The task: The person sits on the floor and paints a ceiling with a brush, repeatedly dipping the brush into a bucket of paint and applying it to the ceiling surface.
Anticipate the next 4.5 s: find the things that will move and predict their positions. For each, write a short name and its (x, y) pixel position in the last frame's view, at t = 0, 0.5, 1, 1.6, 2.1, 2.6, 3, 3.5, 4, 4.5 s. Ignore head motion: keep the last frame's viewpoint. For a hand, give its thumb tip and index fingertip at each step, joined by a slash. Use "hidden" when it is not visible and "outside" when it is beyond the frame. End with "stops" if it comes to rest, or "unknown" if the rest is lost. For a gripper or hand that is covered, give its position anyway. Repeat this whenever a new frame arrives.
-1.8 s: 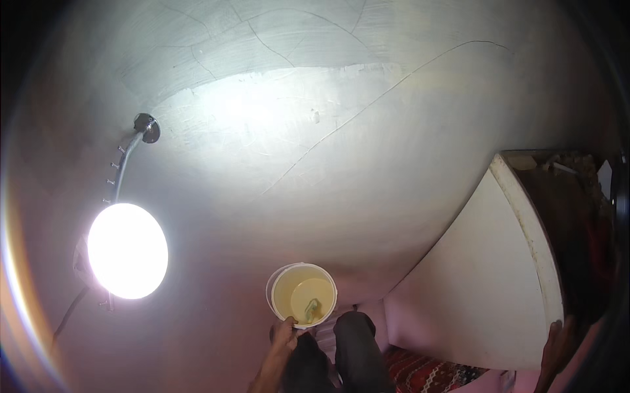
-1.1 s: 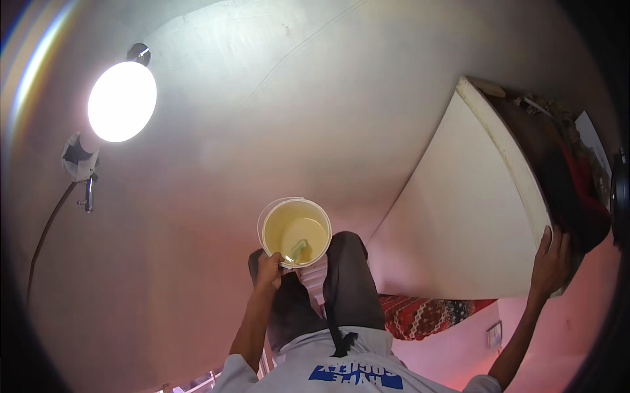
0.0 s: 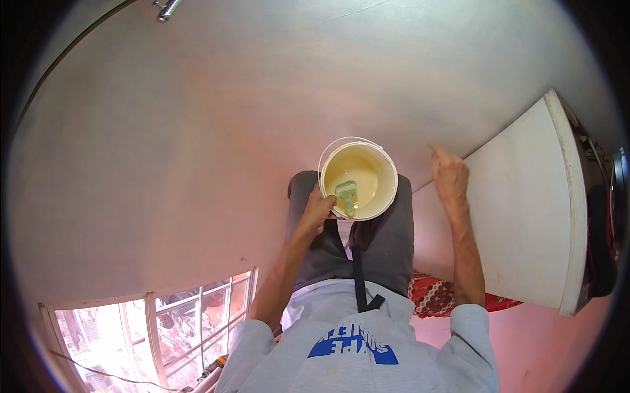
white plastic paint bucket: (358, 181) (355, 181) (353, 178) (350, 169) (353, 174) (354, 175) (350, 176) (353, 177) stops
green and yellow paintbrush: (348, 197) (346, 195) (340, 182) (376, 157) outside hidden hidden hidden (360, 173) (349, 178)
left hand: (335, 200)/(336, 182) (332, 197)/(331, 181) (331, 195)/(330, 180) (329, 188)/(326, 174) (332, 195)/(329, 178) (332, 196)/(329, 178) (328, 198)/(326, 180) (332, 197)/(332, 180) stops
right hand: (436, 155)/(434, 148) (362, 196)/(342, 193) (339, 188)/(334, 181) (382, 155)/(379, 155) outside unknown

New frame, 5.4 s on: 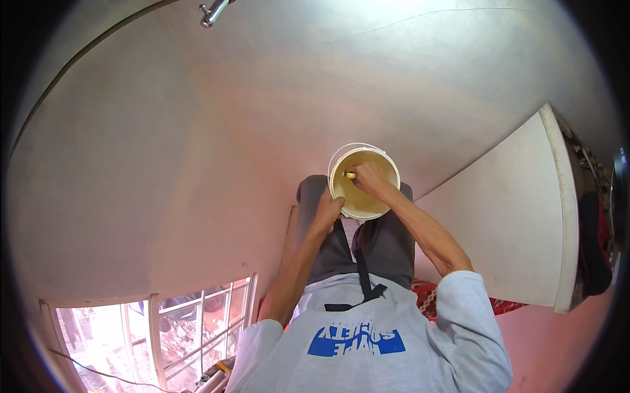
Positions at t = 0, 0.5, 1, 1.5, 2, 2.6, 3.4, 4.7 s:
green and yellow paintbrush: (351, 176) (376, 171) (462, 105) outside outside (528, 6) outside outside
right hand: (356, 180)/(351, 174) (374, 175)/(377, 170) (471, 112)/(468, 105) outside outside (519, 1)/outside outside outside

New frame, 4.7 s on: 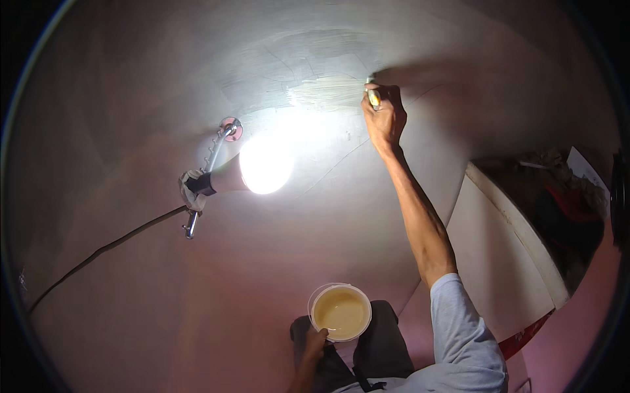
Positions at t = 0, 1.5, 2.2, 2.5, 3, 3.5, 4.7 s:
green and yellow paintbrush: (372, 92) (268, 93) (274, 96) (299, 95) (267, 102) (254, 104) (332, 102)
right hand: (366, 97)/(369, 88) (262, 101)/(262, 91) (268, 103)/(269, 93) (293, 103)/(293, 92) (262, 108)/(263, 99) (247, 112)/(247, 102) (325, 106)/(327, 96)

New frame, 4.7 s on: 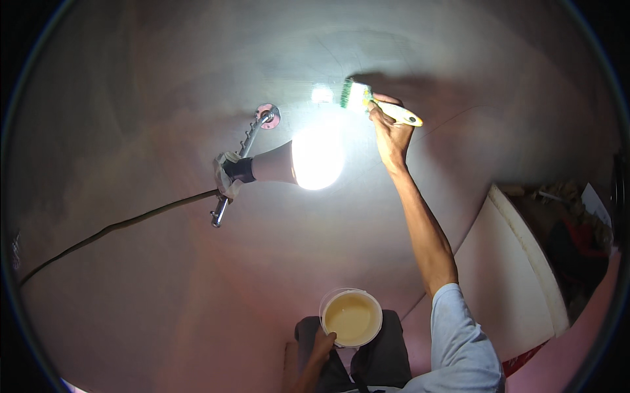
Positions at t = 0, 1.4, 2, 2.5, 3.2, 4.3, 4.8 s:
green and yellow paintbrush: (377, 103) (387, 113) (391, 125) (434, 111) (393, 77) (436, 61) (362, 33)
right hand: (370, 106)/(373, 96) (379, 115)/(382, 108) (387, 129)/(389, 119) (430, 112)/(433, 106) (388, 77)/(391, 71) (434, 56)/(437, 55) (362, 42)/(365, 32)

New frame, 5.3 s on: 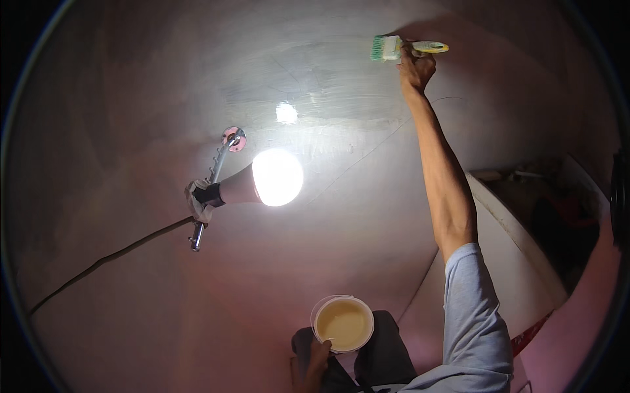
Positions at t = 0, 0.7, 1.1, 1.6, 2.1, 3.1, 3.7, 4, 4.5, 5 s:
white plastic paint bucket: (344, 324) (344, 325) (344, 324) (345, 324) (350, 323) (349, 324) (354, 323) (352, 323) (354, 324) (358, 324)
green and yellow paintbrush: (408, 48) (309, 43) (435, 63) (297, 65) (361, 46) (374, 37) (250, 59) (235, 81) (281, 101) (238, 107)
right hand: (401, 42)/(406, 42) (304, 46)/(307, 40) (428, 60)/(430, 56) (298, 70)/(297, 58) (349, 47)/(353, 41) (360, 40)/(365, 34) (239, 70)/(237, 63) (234, 90)/(231, 79) (283, 109)/(278, 103) (228, 121)/(218, 110)

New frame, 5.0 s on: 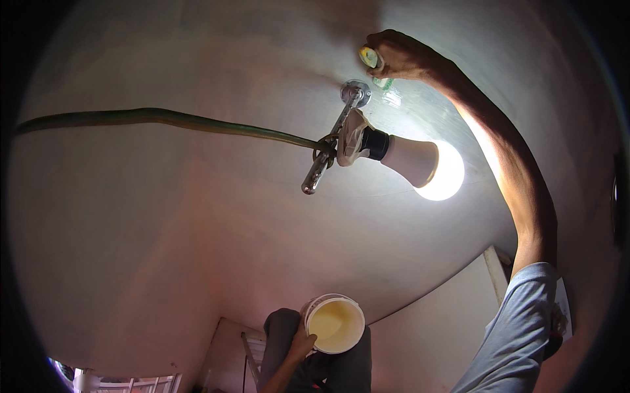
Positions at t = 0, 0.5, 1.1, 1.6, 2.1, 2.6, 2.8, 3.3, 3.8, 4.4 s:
green and yellow paintbrush: (375, 65) (313, 42) (413, 70) (343, 27) (421, 62) (321, 22) (379, 56) (428, 96) (354, 70) (394, 93)
right hand: (354, 70)/(352, 52) (313, 54)/(308, 41) (409, 75)/(408, 66) (346, 40)/(342, 28) (418, 71)/(419, 61) (322, 33)/(317, 21) (378, 64)/(373, 52) (429, 104)/(431, 98) (369, 84)/(359, 72) (398, 105)/(391, 95)

